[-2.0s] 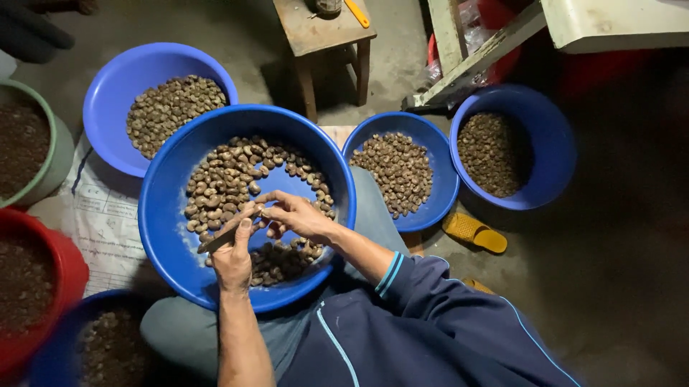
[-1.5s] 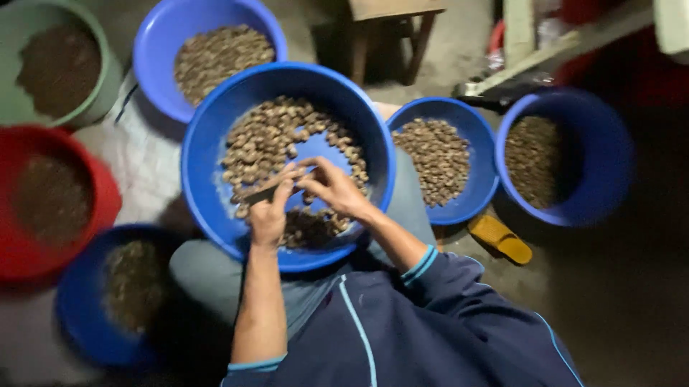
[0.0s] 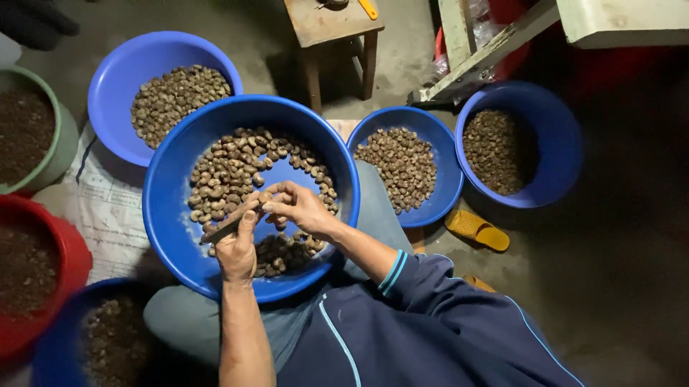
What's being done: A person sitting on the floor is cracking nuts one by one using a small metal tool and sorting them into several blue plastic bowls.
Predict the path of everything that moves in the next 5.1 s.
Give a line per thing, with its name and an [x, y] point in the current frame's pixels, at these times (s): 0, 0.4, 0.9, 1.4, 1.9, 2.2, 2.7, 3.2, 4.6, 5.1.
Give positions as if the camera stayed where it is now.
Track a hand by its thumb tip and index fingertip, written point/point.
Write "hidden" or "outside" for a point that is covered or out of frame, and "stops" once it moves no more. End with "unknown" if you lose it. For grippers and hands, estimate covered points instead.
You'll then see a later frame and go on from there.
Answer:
small flat metal knife: [226, 228] [227, 229] [228, 227] [214, 224] [181, 243] [183, 242] [200, 233] [228, 225] [227, 230] [202, 236]
brown cashew nut: [263, 204] [262, 205] [263, 205] [332, 152] hidden hidden hidden hidden hidden hidden
brown cashew nut: hidden hidden hidden hidden hidden hidden hidden [261, 202] [265, 207] [362, 155]
left hand: [251, 212]/[255, 202] [247, 214]/[250, 203] [249, 214]/[252, 202] [224, 212]/[227, 202] [187, 222]/[190, 214] [190, 224]/[194, 214] [210, 211]/[216, 209] [249, 210]/[250, 204] [251, 216]/[252, 210] [214, 221]/[215, 215]
right hand: [268, 207]/[269, 192] [265, 214]/[268, 197] [266, 204]/[261, 202] [331, 157]/[330, 144] [306, 176]/[299, 161] [256, 247]/[251, 236] [268, 242]/[263, 233] [267, 201]/[261, 194] [269, 213]/[268, 199] [359, 164]/[365, 150]

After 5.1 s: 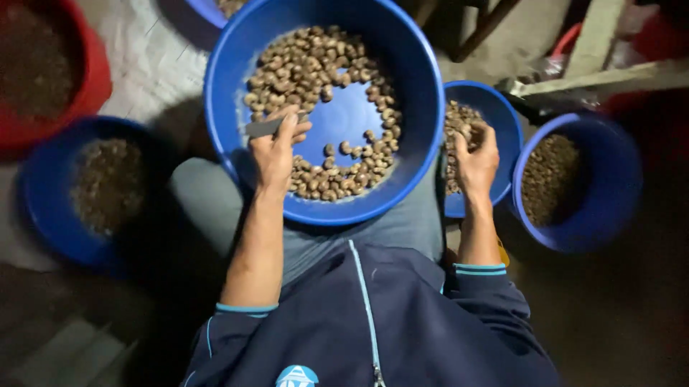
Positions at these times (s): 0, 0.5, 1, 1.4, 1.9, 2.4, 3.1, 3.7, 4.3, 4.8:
small flat metal knife: [272, 126] [275, 124] [294, 128] [300, 129] [305, 132] [309, 135] [311, 133] [289, 124] [291, 128] [307, 131]
left hand: [292, 117]/[294, 111] [294, 115]/[296, 108] [317, 121]/[319, 115] [325, 122]/[328, 117] [333, 129]/[334, 120] [334, 129]/[338, 120] [335, 127]/[339, 120] [311, 119]/[313, 114] [310, 123]/[313, 116] [333, 130]/[335, 125]
right hand: [456, 136]/[471, 126] [363, 132]/[361, 117] [343, 144]/[343, 140] [341, 129]/[341, 124] [341, 131]/[342, 116] [345, 131]/[342, 117] [349, 136]/[350, 118] [482, 134]/[494, 120] [357, 139]/[352, 134] [344, 132]/[343, 120]

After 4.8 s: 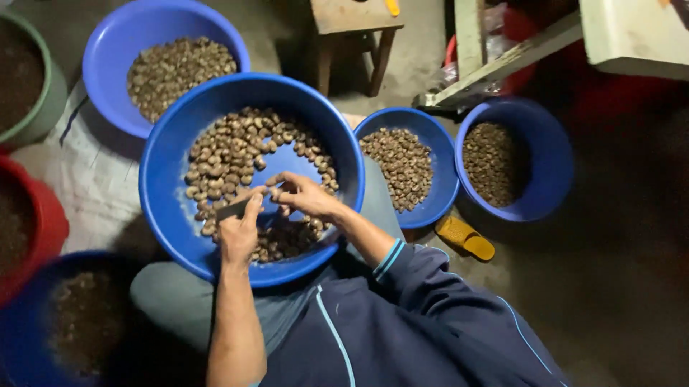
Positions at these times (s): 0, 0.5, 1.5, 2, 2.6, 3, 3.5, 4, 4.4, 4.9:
small flat metal knife: [238, 207] [236, 209] [232, 213] [233, 212] [235, 212] [232, 213] [231, 213] [227, 212] [223, 213] [204, 218]
brown cashew nut: [272, 193] [270, 192] [267, 193] [267, 192] [270, 193] [271, 192] [270, 190] [300, 167] [410, 140] hidden
left hand: [260, 197]/[262, 192] [259, 195]/[262, 189] [257, 197]/[257, 189] [252, 197]/[253, 188] [256, 196]/[256, 190] [255, 199]/[258, 190] [255, 199]/[257, 190] [244, 199]/[246, 193] [239, 200]/[241, 194] [216, 200]/[217, 190]
right hand: [272, 195]/[270, 184] [275, 195]/[267, 181] [275, 194]/[264, 183] [274, 195]/[264, 184] [275, 197]/[267, 185] [274, 193]/[270, 185] [276, 191]/[270, 180] [301, 171]/[300, 161] [405, 145]/[412, 135] [267, 220]/[262, 202]

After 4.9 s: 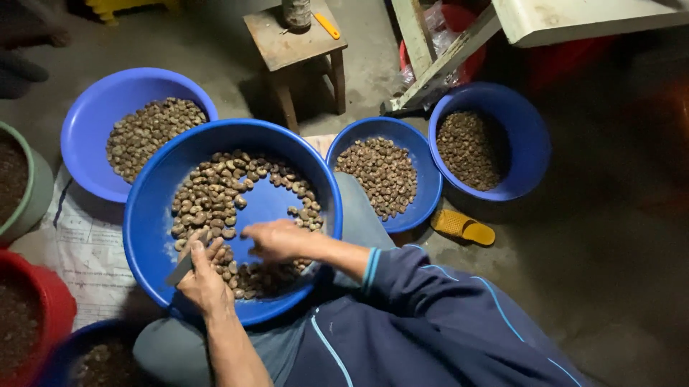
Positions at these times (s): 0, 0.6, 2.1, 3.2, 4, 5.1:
small flat metal knife: [186, 263] [198, 256] [215, 254] stops
left hand: [194, 244]/[195, 234] [208, 238]/[211, 231] [232, 236]/[233, 229] stops
right hand: [250, 253]/[243, 236] [260, 261]/[262, 259] [244, 236]/[238, 220] stops

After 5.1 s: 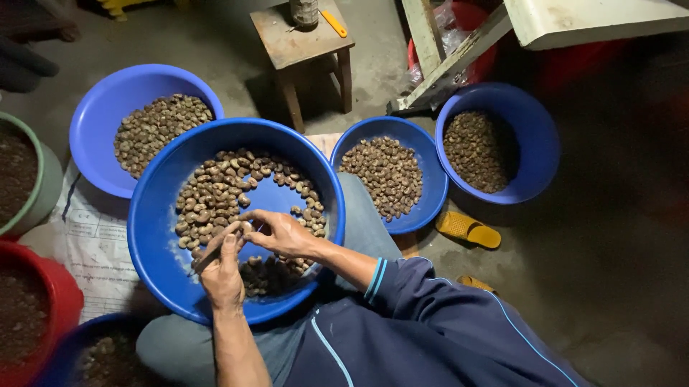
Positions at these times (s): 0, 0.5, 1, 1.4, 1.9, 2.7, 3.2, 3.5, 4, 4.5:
brown cashew nut: [245, 228] [247, 227] [245, 224] [243, 227] [245, 223] [248, 229] [248, 227] [250, 227] [251, 226] [337, 165]
right hand: [248, 235]/[241, 219] [251, 231]/[242, 217] [252, 221]/[243, 217] [249, 229]/[245, 220] [253, 220]/[246, 214] [249, 237]/[247, 220] [252, 234]/[247, 219] [252, 234]/[248, 219] [254, 237]/[251, 220] [335, 174]/[338, 156]

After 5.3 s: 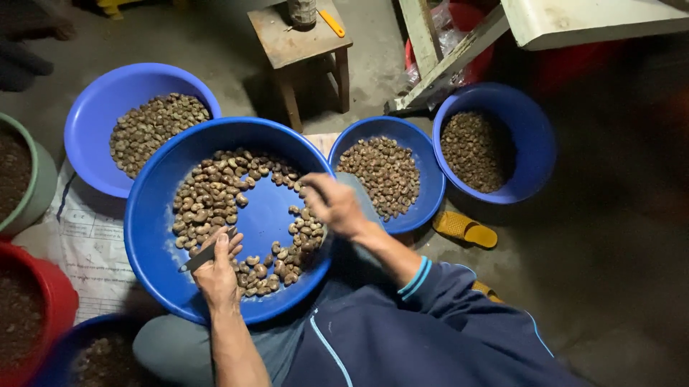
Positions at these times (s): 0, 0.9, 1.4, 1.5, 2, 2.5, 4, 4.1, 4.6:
brown cashew nut: hidden hidden hidden [243, 238] [242, 234] [242, 233] [241, 232] [245, 227] [364, 167]
right hand: [307, 190]/[301, 180] [256, 268]/[250, 261] [248, 253]/[251, 243] [243, 244]/[247, 237] [241, 235]/[241, 229] [243, 234]/[241, 224] [242, 233]/[241, 225] [246, 228]/[246, 221] [359, 169]/[365, 163]

